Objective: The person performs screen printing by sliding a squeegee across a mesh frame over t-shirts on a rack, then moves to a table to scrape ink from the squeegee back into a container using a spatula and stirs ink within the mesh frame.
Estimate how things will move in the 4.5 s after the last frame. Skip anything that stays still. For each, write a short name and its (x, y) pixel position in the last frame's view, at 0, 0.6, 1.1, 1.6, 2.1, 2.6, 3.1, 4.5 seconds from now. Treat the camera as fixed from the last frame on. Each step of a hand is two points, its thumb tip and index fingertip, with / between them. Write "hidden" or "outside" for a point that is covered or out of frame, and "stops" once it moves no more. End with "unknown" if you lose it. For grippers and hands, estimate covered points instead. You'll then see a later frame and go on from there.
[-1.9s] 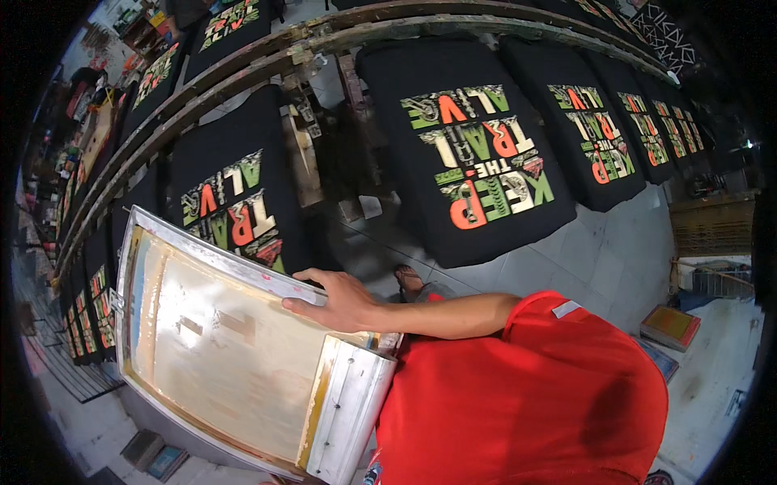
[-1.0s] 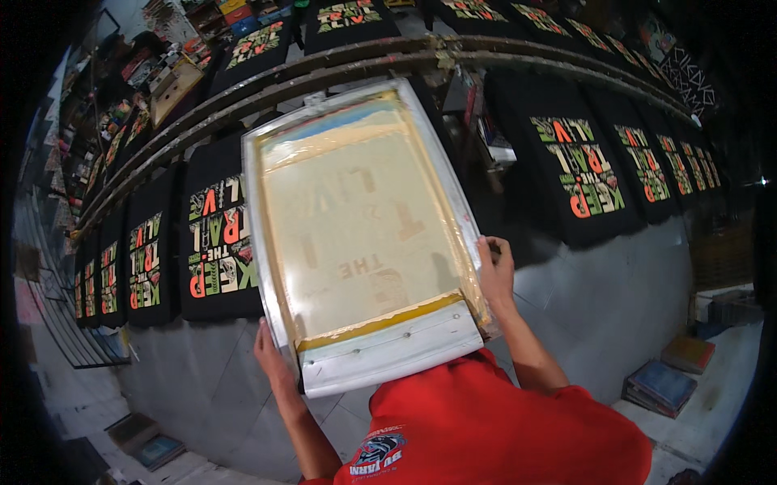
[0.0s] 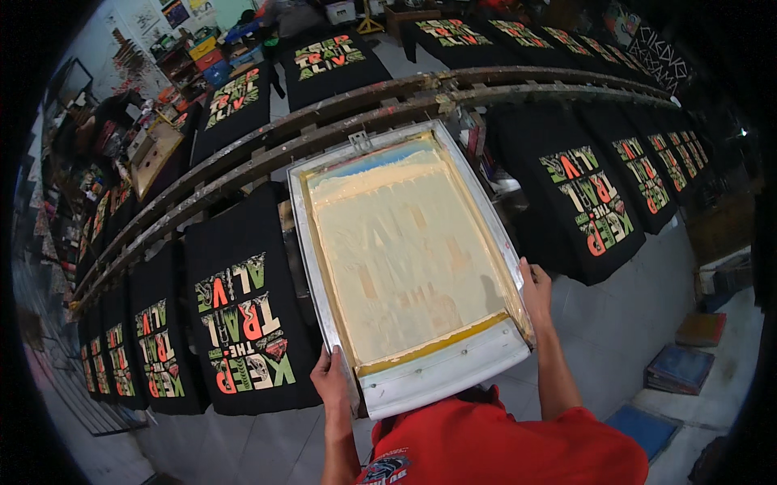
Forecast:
aluminum squeegee with yellow blade: (442, 367) (439, 366) (436, 367) (435, 350) (430, 331) (367, 170) (435, 328) (370, 177)
left hand: (336, 349)/(329, 340) (325, 346)/(319, 340) (339, 377)/(330, 362) (381, 374)/(379, 360) (368, 354)/(369, 342) (322, 200)/(321, 184) (368, 357)/(365, 339) (328, 209)/(310, 198)
right hand: (521, 261)/(519, 270) (494, 330)/(497, 294) (501, 354)/(486, 339) (498, 325)/(493, 317) (496, 304)/(487, 294) (424, 160)/(419, 155) (501, 300)/(496, 292) (432, 177)/(428, 156)

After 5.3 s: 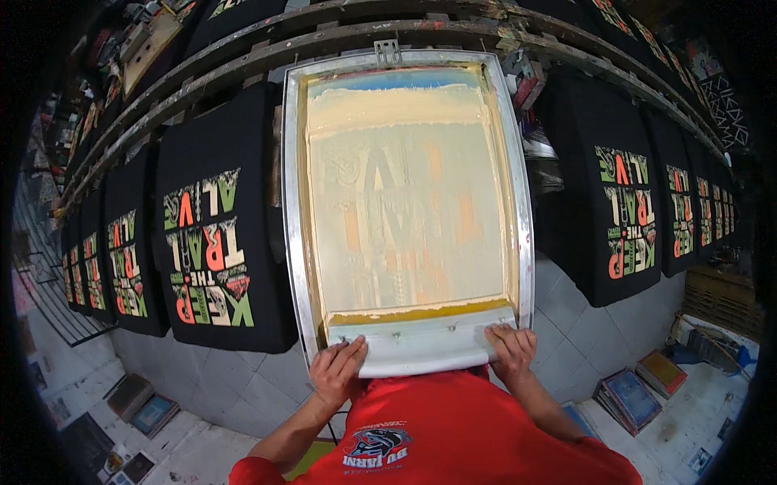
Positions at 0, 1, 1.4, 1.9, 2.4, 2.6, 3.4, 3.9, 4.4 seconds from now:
aluminum mesh printing screen frame: (407, 209) (407, 209) (407, 209) (409, 209) (393, 220) (336, 252) (227, 257) (223, 238) (230, 237)
aluminum squeegee with yellow blade: (422, 341) (419, 344) (416, 349) (417, 342) (411, 362) (375, 383) (238, 364) (226, 346) (236, 345)
left hand: (359, 363)/(364, 344) (345, 361)/(357, 344) (354, 364)/(338, 345) (284, 323)/(295, 327) (276, 328)/(286, 326) (246, 361)/(262, 357) (165, 324)/(170, 316) (163, 303)/(166, 295) (178, 301)/(177, 291)
right hand: (494, 344)/(489, 330) (491, 341)/(484, 330) (480, 364)/(489, 337) (535, 289)/(531, 281) (522, 268)/(517, 264) (479, 280)/(480, 280) (315, 303)/(326, 302) (301, 284)/(316, 285) (309, 288)/(324, 283)

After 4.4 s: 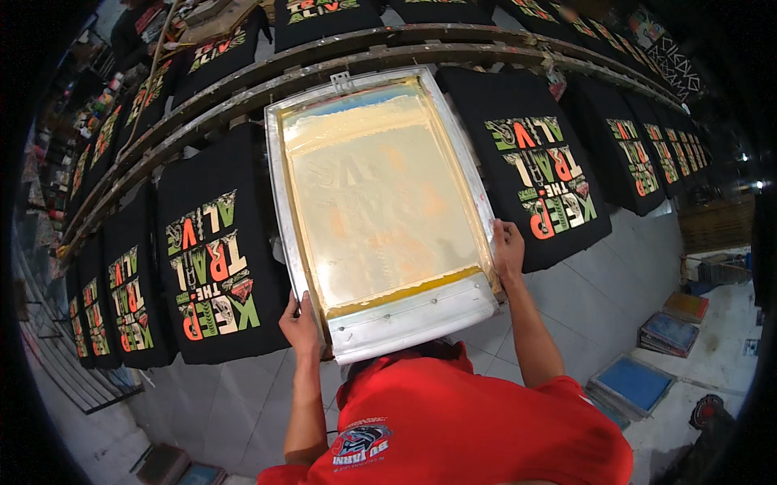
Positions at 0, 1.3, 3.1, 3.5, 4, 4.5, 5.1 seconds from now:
aluminum squeegee with yellow blade: (412, 316) (411, 303) (407, 302) (371, 170) (396, 258) (413, 319) (345, 114)
left hand: (305, 297)/(295, 289) (344, 329)/(349, 312) (353, 339)/(354, 313) (311, 194)/(311, 177) (318, 283)/(320, 262) (357, 350)/(359, 328) (302, 139)/(292, 126)
right hand: (494, 224)/(495, 224) (472, 286)/(469, 280) (469, 292)/(466, 279) (428, 167)/(422, 151) (473, 236)/(467, 224) (480, 308)/(472, 295) (411, 111)/(409, 92)

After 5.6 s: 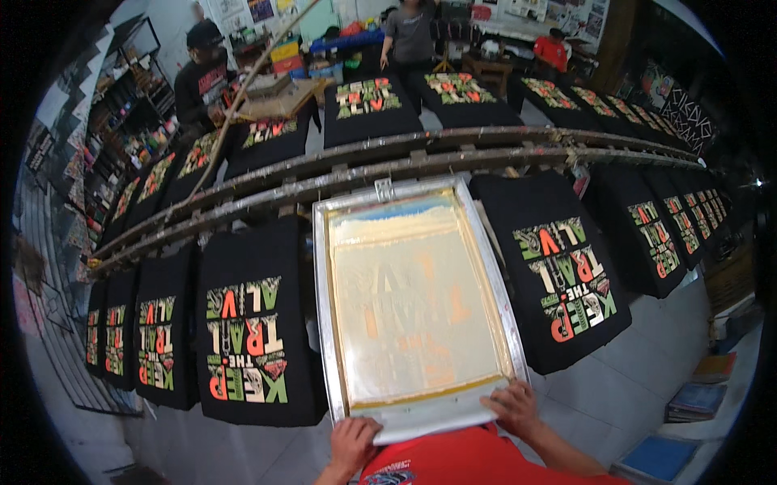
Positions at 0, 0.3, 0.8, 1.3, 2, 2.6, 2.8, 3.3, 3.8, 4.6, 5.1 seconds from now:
aluminum mesh printing screen frame: (413, 303) (413, 303) (415, 307) (412, 306) (267, 344) (265, 331) stops
aluminum squeegee with yellow blade: (429, 412) (429, 412) (429, 411) (430, 416) (273, 442) (256, 421) (260, 423) (253, 422) (254, 417) (240, 386) (245, 273)
left hand: (373, 440)/(377, 425) (384, 439)/(373, 425) (331, 406)/(335, 417) (318, 380)/(323, 389) (199, 400)/(208, 402) (199, 381)/(203, 379) (203, 381)/(207, 379) (206, 381)/(207, 376) (185, 376)/(190, 369) (207, 384)/(207, 374) (219, 278)/(216, 267)
right hand: (493, 409)/(484, 399) (487, 423)/(484, 398) (515, 361)/(520, 358) (516, 326)/(514, 330) (351, 377)/(360, 377) (327, 367)/(337, 369) (332, 365)/(342, 369) (292, 391)/(304, 376) (294, 438)/(292, 422) (290, 389)/(283, 380) (286, 262)/(282, 258)

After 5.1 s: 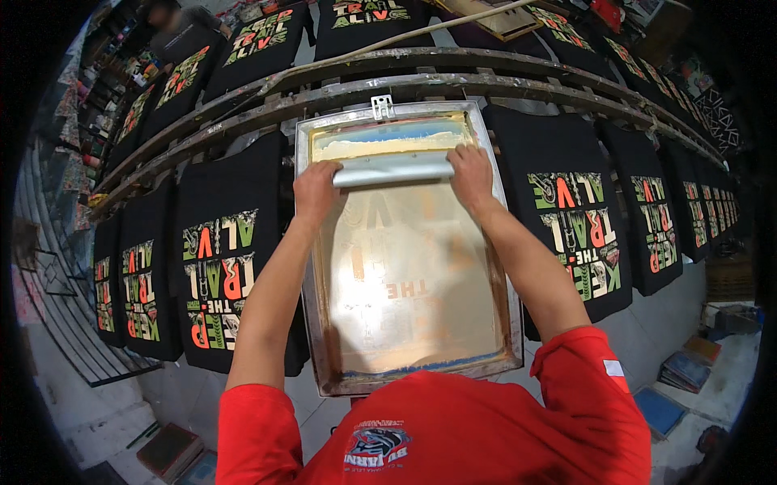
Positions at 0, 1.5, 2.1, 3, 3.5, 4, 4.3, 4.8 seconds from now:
aluminum squeegee with yellow blade: (393, 170) (414, 284) (413, 262) (407, 241) (409, 254) (420, 370) (418, 363) (419, 370)
left hand: (342, 177)/(339, 161) (350, 311)/(359, 285) (347, 279)/(336, 252) (346, 266)/(353, 242) (339, 270)/(327, 245) (376, 400)/(366, 381) (324, 365)/(322, 367) (312, 336)/(317, 342)
right hand: (457, 160)/(452, 156) (486, 284)/(479, 271) (491, 263)/(490, 241) (477, 241)/(470, 231) (484, 259)/(481, 238) (474, 385)/(481, 360) (514, 324)/(524, 315) (530, 288)/(525, 289)

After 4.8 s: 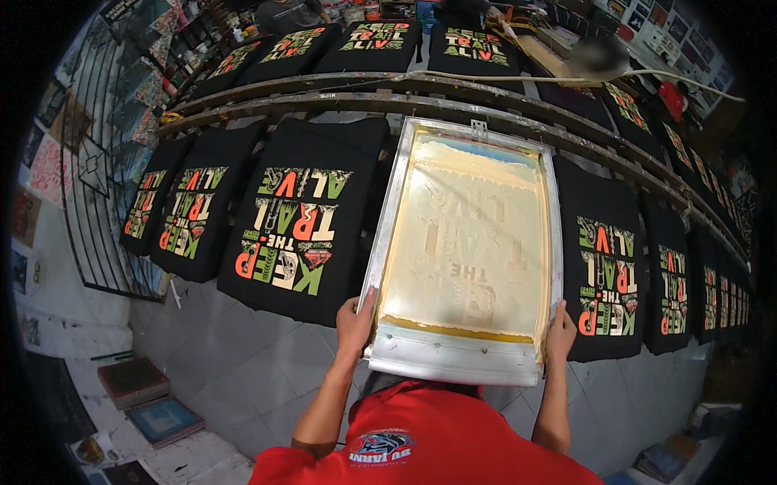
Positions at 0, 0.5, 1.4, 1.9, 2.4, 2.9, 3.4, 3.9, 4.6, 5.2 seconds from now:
aluminum mesh printing screen frame: (467, 245) (339, 243) (312, 225) stops
aluminum squeegee with yellow blade: (454, 354) (314, 344) (280, 312) (259, 304) (259, 298) (267, 288) (320, 146) (272, 264) (267, 306) (319, 137)
left hand: (371, 292)/(366, 304) (241, 288)/(250, 295) (230, 262)/(235, 263) (157, 222)/(161, 221) (223, 304)/(228, 277) (227, 280)/(232, 270) (285, 148)/(289, 140) (233, 256)/(238, 240) (230, 301)/(237, 291) (279, 147)/(283, 134)
right hand: (563, 306)/(556, 311) (435, 305)/(436, 307) (383, 282)/(392, 286) (297, 330)/(311, 312) (302, 329)/(304, 321) (316, 306)/(312, 295) (364, 154)/(365, 148) (327, 282)/(328, 265) (314, 328)/(316, 319) (365, 154)/(370, 137)

